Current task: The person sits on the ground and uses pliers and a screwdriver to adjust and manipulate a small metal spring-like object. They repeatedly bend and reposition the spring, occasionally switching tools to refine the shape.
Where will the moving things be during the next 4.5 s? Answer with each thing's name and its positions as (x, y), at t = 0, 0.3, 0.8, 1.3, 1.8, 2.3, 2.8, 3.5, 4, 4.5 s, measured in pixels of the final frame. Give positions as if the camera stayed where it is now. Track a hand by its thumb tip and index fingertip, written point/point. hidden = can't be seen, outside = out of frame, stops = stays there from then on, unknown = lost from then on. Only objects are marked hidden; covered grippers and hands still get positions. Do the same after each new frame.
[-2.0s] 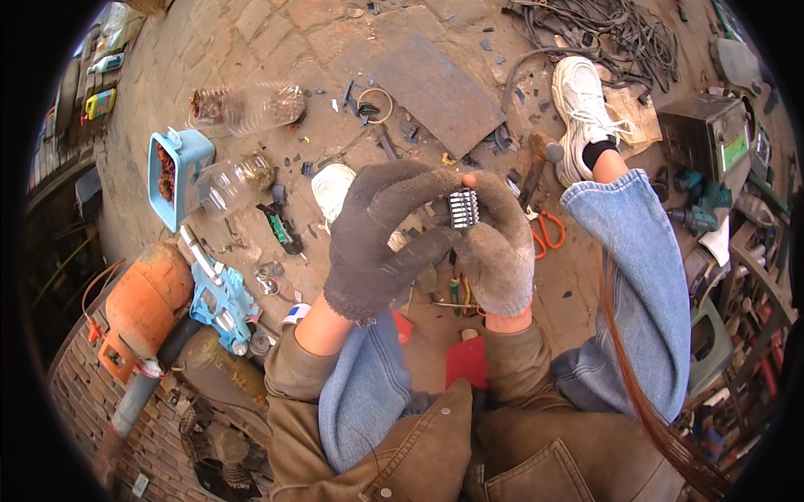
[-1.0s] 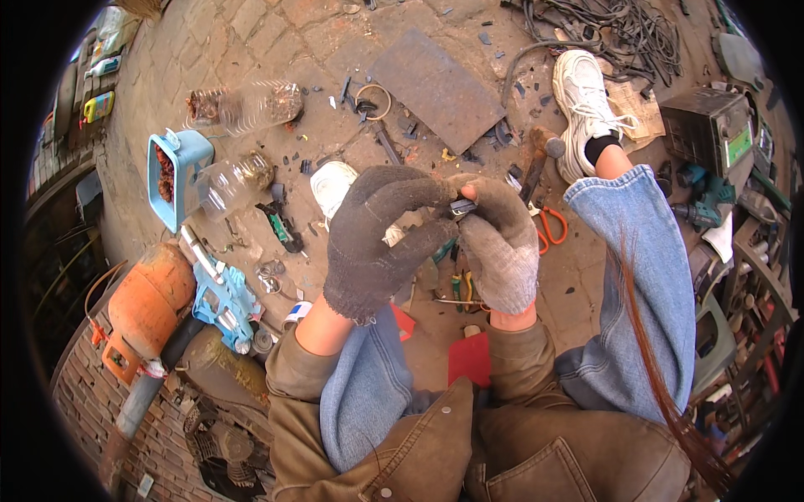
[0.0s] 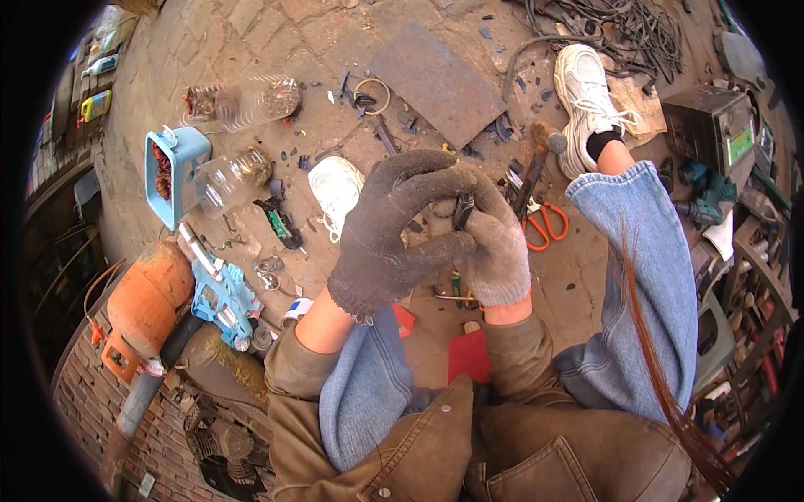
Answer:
small black ribbed metal component: (462, 211) (452, 207) (373, 166) (337, 451) (311, 468) hidden hidden (273, 392) (258, 383) (266, 357)
orange-handled scissors: (536, 213) (536, 213) (535, 205) (499, 239) outside outside outside (406, 487) outside (401, 481)
left hand: (454, 242)/(459, 178) (445, 228)/(455, 176) (375, 172)/(374, 153) (319, 469)/(331, 424) (287, 482)/(277, 455) (268, 479)/(240, 446) (270, 457)/(244, 420) (258, 416)/(236, 380) (258, 403)/(261, 365) (264, 372)/(265, 338)
right hand: (461, 219)/(445, 174) (458, 210)/(441, 170) (527, 214)/(554, 207) (488, 240)/(497, 238) (439, 462)/(462, 454) (397, 466)/(421, 443) (381, 447)/(407, 395) (385, 420)/(417, 377) (377, 438)/(398, 396) (374, 413)/(397, 379)

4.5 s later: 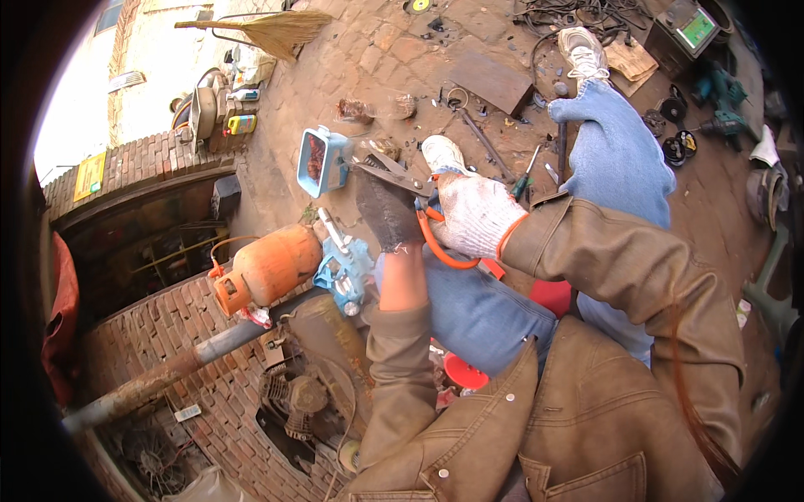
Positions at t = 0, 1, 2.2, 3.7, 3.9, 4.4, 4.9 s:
small black ribbed metal component: (377, 163) hidden hidden (334, 205) (340, 222) (358, 217) (397, 205)
orange-handled scissors: (425, 195) (410, 182) (397, 196) (490, 143) (568, 166) (585, 170) (585, 170)
green-handled screwdriver: (550, 218) (550, 218) (550, 218) (550, 218) (550, 218) (554, 215) (410, 148)
left hand: (373, 168)/(380, 155) (348, 168)/(367, 168) (323, 195)/(335, 180) (317, 185)/(337, 208) (308, 200)/(329, 200) (324, 197)/(350, 202) (349, 177)/(386, 182)
right hand: (431, 216)/(453, 205) (412, 207)/(425, 163) (430, 217)/(415, 169) (503, 156)/(514, 136) (570, 181)/(584, 166) (557, 221)/(571, 220) (449, 166)/(440, 147)

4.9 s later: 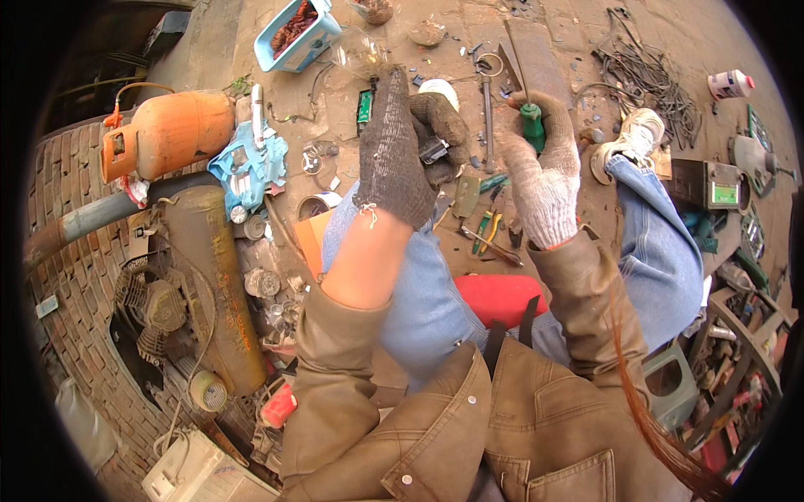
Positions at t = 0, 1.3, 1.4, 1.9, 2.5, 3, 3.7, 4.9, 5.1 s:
small black ribbed metal component: (433, 151) (416, 116) (412, 118) (420, 120) (414, 124) (397, 119) hidden hidden hidden
green-handled screwdriver: (529, 110) (556, 166) (561, 169) (559, 171) (534, 177) (481, 164) (474, 171) (469, 193) (458, 186)
left hand: (387, 72)/(439, 113) (355, 52)/(405, 95) (372, 47)/(409, 81) (386, 42)/(413, 82) (373, 44)/(408, 81) (358, 58)/(381, 72) (369, 71)/(382, 85) (384, 108)/(381, 94) (385, 109)/(383, 104)
right hand: (506, 144)/(509, 117) (542, 177)/(545, 150) (549, 176)/(551, 153) (546, 182)/(551, 159) (530, 189)/(534, 165) (500, 200)/(500, 173) (488, 202)/(488, 176) (479, 203)/(466, 191) (472, 217)/(474, 195)

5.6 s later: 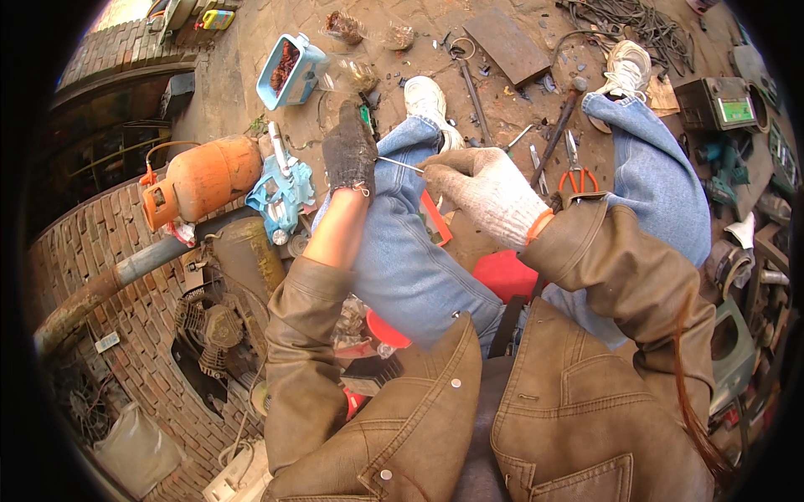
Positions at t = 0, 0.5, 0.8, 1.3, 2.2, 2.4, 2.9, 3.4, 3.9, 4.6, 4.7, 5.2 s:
small black ribbed metal component: hidden hidden (362, 142) (366, 142) (410, 124) (404, 122) (387, 123) (392, 120) (385, 123) (373, 127) (373, 126) (374, 137)
green-handled screwdriver: (426, 172) (417, 171) (415, 157) (443, 143) (428, 109) (430, 104) (438, 120) (436, 118) (427, 135) (429, 127) (422, 128) (430, 149)
left hand: (359, 122)/(351, 109) (357, 124)/(348, 109) (341, 97)/(359, 114) (346, 83)/(363, 139) (366, 73)/(399, 81) (356, 73)/(390, 82) (339, 75)/(359, 89) (355, 77)/(361, 80) (366, 101)/(360, 89) (327, 83)/(361, 108) (326, 83)/(359, 112) (335, 91)/(358, 121)
right hand: (431, 175)/(422, 174) (424, 182)/(421, 170) (425, 145)/(411, 159) (441, 153)/(432, 132) (413, 133)/(421, 107) (415, 117)/(420, 101) (446, 133)/(446, 110) (453, 137)/(448, 115) (454, 154)/(446, 133) (431, 136)/(425, 124) (432, 143)/(434, 126) (437, 150)/(436, 162)

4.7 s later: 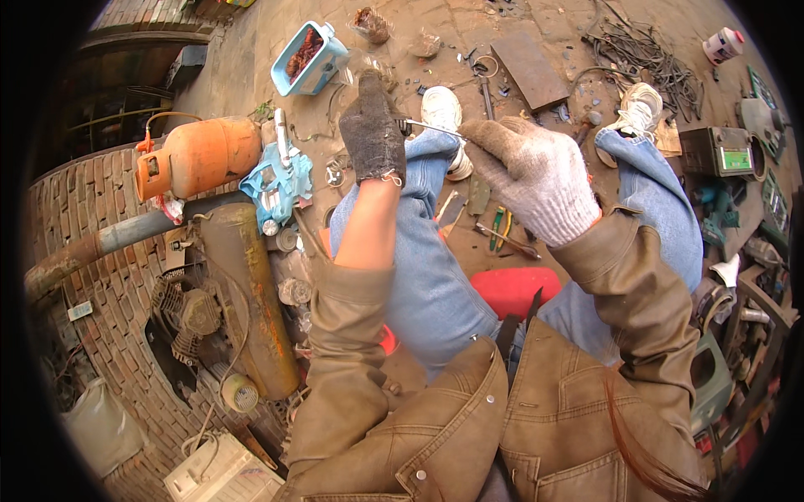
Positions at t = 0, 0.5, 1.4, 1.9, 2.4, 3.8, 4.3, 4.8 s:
small black ribbed metal component: (403, 127) (403, 138) (419, 166) (384, 138) (382, 137) (377, 129) (387, 125) (383, 119)
green-handled screwdriver: (464, 137) (464, 158) (477, 171) (446, 160) (441, 165) (442, 167) (452, 160) (441, 163)
left hand: (365, 74)/(391, 110) (374, 84)/(388, 119) (414, 115)/(407, 147) (321, 96)/(378, 113) (336, 93)/(378, 126) (312, 91)/(379, 117) (320, 84)/(393, 103) (316, 78)/(389, 102)
right hand: (472, 153)/(474, 137) (473, 161)/(465, 173) (486, 177)/(481, 194) (451, 165)/(445, 186) (449, 181)/(455, 167) (446, 184)/(435, 178) (456, 172)/(442, 194) (450, 184)/(427, 197)

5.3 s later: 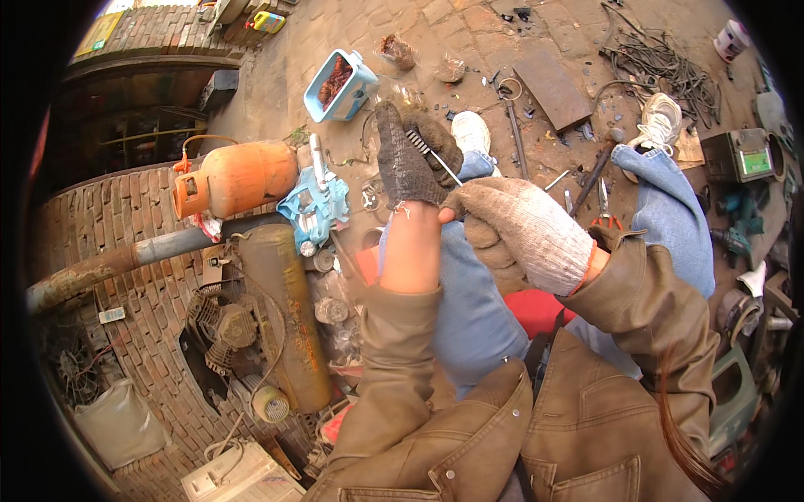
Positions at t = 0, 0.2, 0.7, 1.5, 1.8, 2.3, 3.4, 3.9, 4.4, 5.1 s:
small black ribbed metal component: (417, 141) (417, 136) (405, 138) (426, 128) (444, 146) (439, 164) (430, 196) (432, 195) (452, 211) (457, 198)
green-handled screwdriver: (461, 184) (469, 180) hidden hidden (526, 98) (486, 150) (523, 213) (526, 213) (526, 230) (516, 220)
left hand: (377, 105)/(415, 119) (361, 103)/(412, 115) (381, 95)/(404, 133) (396, 91)/(433, 137) (413, 90)/(465, 106) (346, 120)/(427, 101) (369, 121)/(446, 152) (372, 120)/(447, 151) (432, 124)/(475, 177) (438, 128)/(466, 173)
right hand: (463, 199)/(444, 222) (473, 204)/(455, 212) (415, 376)/(419, 365) (508, 302)/(504, 277) (491, 127)/(490, 102) (455, 167)/(457, 162) (528, 213)/(519, 229) (527, 199)/(523, 231) (524, 220)/(523, 248) (518, 229)/(523, 228)

